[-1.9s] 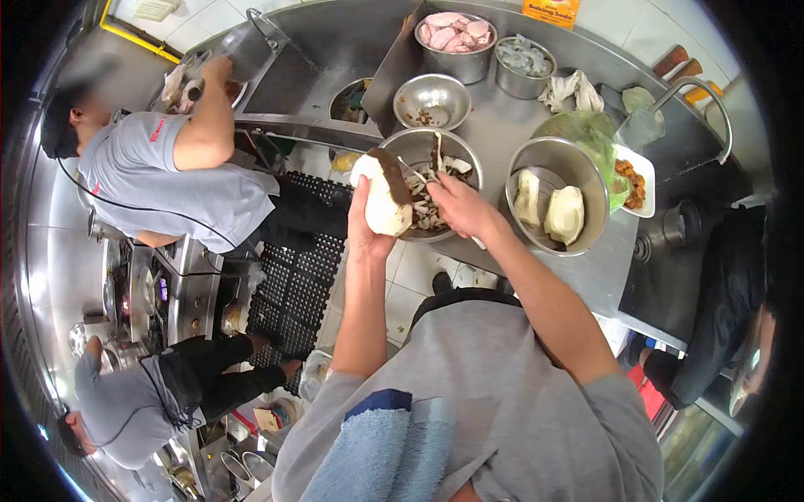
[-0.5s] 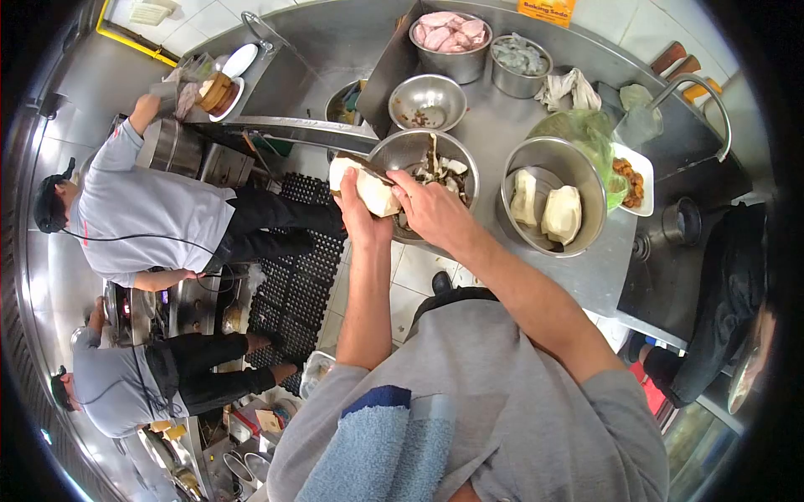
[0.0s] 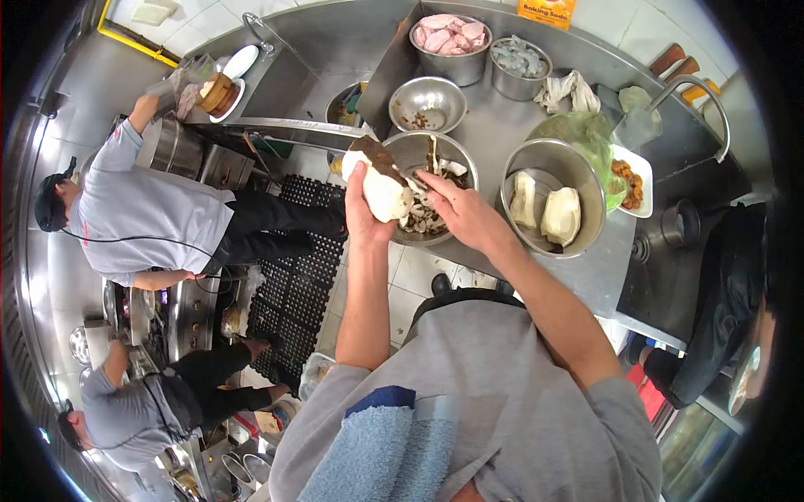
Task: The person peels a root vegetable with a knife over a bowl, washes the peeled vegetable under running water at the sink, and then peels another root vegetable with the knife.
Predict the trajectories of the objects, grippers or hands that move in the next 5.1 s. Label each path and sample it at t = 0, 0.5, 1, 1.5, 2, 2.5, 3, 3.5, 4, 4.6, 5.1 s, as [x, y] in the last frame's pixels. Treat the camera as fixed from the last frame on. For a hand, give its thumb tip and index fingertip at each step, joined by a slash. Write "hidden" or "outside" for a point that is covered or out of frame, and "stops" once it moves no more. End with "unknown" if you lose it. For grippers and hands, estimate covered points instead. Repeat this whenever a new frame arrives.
large white root vegetable: [379, 183] [387, 187] [387, 192] [385, 186] [386, 188] [390, 201] [388, 185] [402, 201] [387, 188] [383, 189] [410, 203]
white-handled knife: [427, 195] [424, 209] [418, 198] [443, 184] [421, 194] [408, 188] [426, 194] [424, 177] [430, 191] [431, 189] [417, 162]
left hand: [357, 165]/[374, 154] [362, 164]/[387, 156] [367, 170]/[390, 162] [365, 160]/[387, 152] [367, 161]/[394, 153] [369, 174]/[393, 167] [361, 157]/[386, 149] [373, 168]/[401, 159] [361, 162]/[385, 154] [353, 168]/[379, 153] [376, 180]/[406, 166]
right hand: [431, 195]/[423, 171] [430, 216]/[416, 185] [414, 199]/[404, 175] [434, 173]/[431, 171] [425, 203]/[419, 173] [407, 190]/[398, 170] [431, 203]/[423, 177] [428, 183]/[421, 159] [438, 196]/[425, 171] [435, 191]/[413, 167] [428, 165]/[410, 145]

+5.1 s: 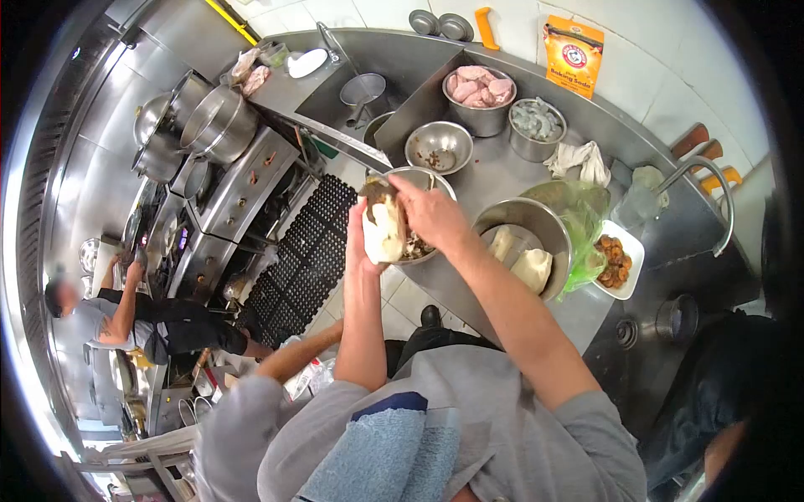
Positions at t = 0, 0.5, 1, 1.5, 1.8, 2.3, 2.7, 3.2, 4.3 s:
large white root vegetable: [383, 223] [368, 212] [368, 201] [370, 198] [372, 202] [381, 216] [377, 213] [381, 220] [373, 221]
white-handled knife: [397, 192] [404, 209] [387, 212] [384, 221] [386, 221] [391, 200] [404, 204] [395, 214] [387, 206]
left hand: [361, 198]/[388, 193] [347, 196]/[371, 187] [357, 181]/[372, 175] [358, 179]/[372, 174] [363, 182]/[374, 178] [371, 193]/[378, 190] [368, 203]/[378, 188] [375, 211]/[378, 193] [377, 209]/[364, 189]
right hand: [403, 197]/[396, 177] [398, 204]/[392, 185] [390, 214]/[382, 193] [388, 215]/[381, 192] [388, 212]/[382, 190] [397, 200]/[391, 178] [400, 209]/[399, 187] [397, 215]/[393, 191] [389, 208]/[388, 181]

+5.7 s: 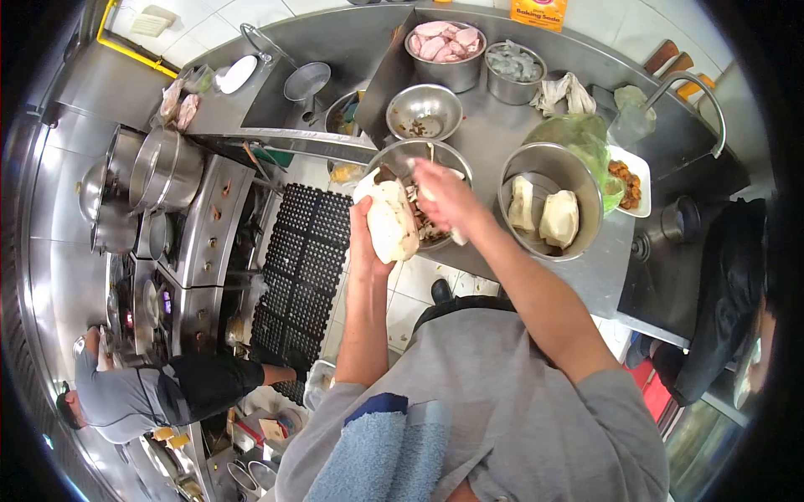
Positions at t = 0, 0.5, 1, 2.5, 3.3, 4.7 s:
large white root vegetable: [389, 217] [394, 222] [386, 216] [391, 202] [374, 204] [391, 212]
white-handled knife: [432, 198] [415, 197] [416, 185] [438, 197] [443, 200] [413, 200]
left hand: [365, 199]/[390, 187] [372, 201]/[391, 190] [363, 200]/[391, 187] [355, 192]/[388, 169] [348, 190]/[383, 171] [357, 191]/[387, 177]
right hand: [416, 177]/[404, 172] [421, 200]/[405, 176] [419, 190]/[412, 180] [412, 182]/[418, 184] [423, 178]/[425, 203] [417, 206]/[403, 175]

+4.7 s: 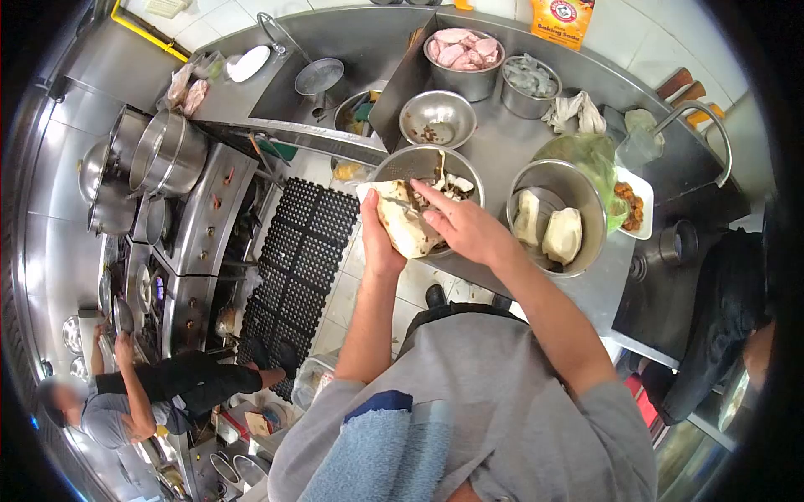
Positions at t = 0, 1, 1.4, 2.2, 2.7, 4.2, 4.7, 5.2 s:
white-handled knife: [425, 207] [424, 222] [417, 221] [410, 217] [428, 199] [423, 198] [423, 205] [433, 198]
right hand: [428, 213]/[416, 181] [434, 229]/[413, 199] [428, 227]/[407, 200] [418, 220]/[396, 195] [428, 205]/[419, 182] [418, 194]/[409, 170] [427, 207]/[414, 178] [427, 190]/[417, 176]

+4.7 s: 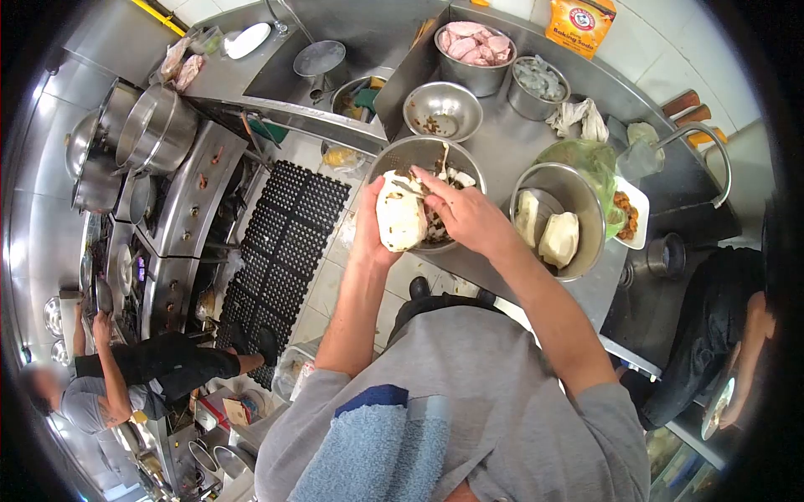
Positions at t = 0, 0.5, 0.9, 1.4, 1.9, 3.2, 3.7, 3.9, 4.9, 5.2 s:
large white root vegetable: [401, 211] [400, 216] [395, 213] [405, 183] [425, 196] [390, 185] [388, 189] [388, 191] [399, 197] [393, 193]
white-handled knife: [427, 198] [437, 191] [411, 187] [461, 199] [455, 159] [444, 223] [434, 205] [432, 208] [450, 237] [452, 208]
left hand: [379, 180]/[406, 175] [377, 183]/[404, 182] [374, 184]/[400, 182] [344, 180]/[388, 156] [379, 186]/[435, 175] [375, 196]/[395, 169] [372, 200]/[390, 172] [373, 200]/[390, 177] [374, 204]/[404, 181] [368, 197]/[402, 171]
right hand: [432, 201]/[419, 170] [432, 183]/[421, 167] [414, 184]/[411, 170] [433, 189]/[438, 173] [436, 174]/[437, 140] [437, 216]/[418, 196] [453, 221]/[429, 200] [435, 216]/[417, 194] [447, 220]/[424, 207] [456, 214]/[440, 188]

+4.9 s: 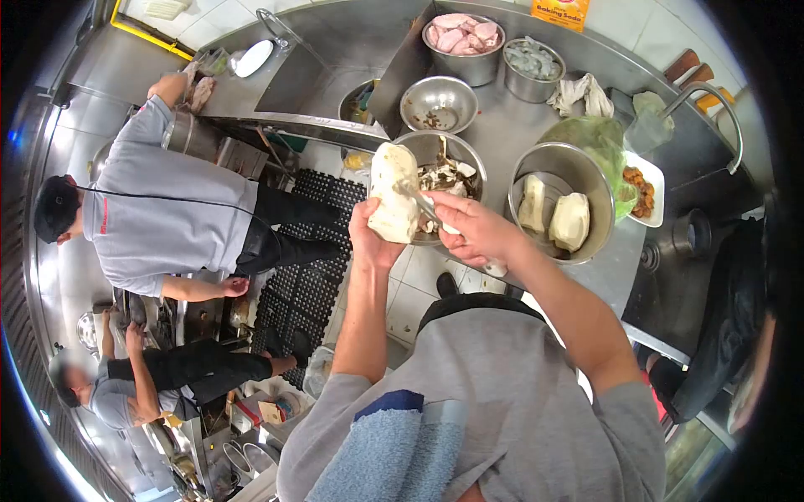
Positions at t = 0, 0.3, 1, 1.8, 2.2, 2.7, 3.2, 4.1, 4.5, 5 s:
large white root vegetable: [393, 192] [387, 188] [395, 188] [395, 177] [388, 179] [387, 183] [390, 185] [396, 180] [391, 169] [375, 178]
white-handled knife: [446, 226] [445, 197] [432, 177] [436, 187] [443, 189] [427, 171] [430, 171] [438, 186] [452, 208] [447, 181]
left hand: [369, 201]/[398, 177] [362, 195]/[394, 167] [376, 177]/[407, 169] [375, 177]/[403, 160] [364, 173]/[396, 159] [366, 174]/[395, 165] [374, 177]/[400, 168] [374, 173]/[405, 159] [382, 170]/[390, 141] [352, 177]/[380, 159]
right hand: [439, 209]/[418, 199] [449, 203]/[432, 179] [469, 179]/[448, 171] [441, 183]/[427, 180] [449, 190]/[442, 188] [457, 188]/[444, 176] [464, 171]/[430, 163] [441, 181]/[432, 178] [440, 190]/[421, 199] [447, 188]/[449, 182]

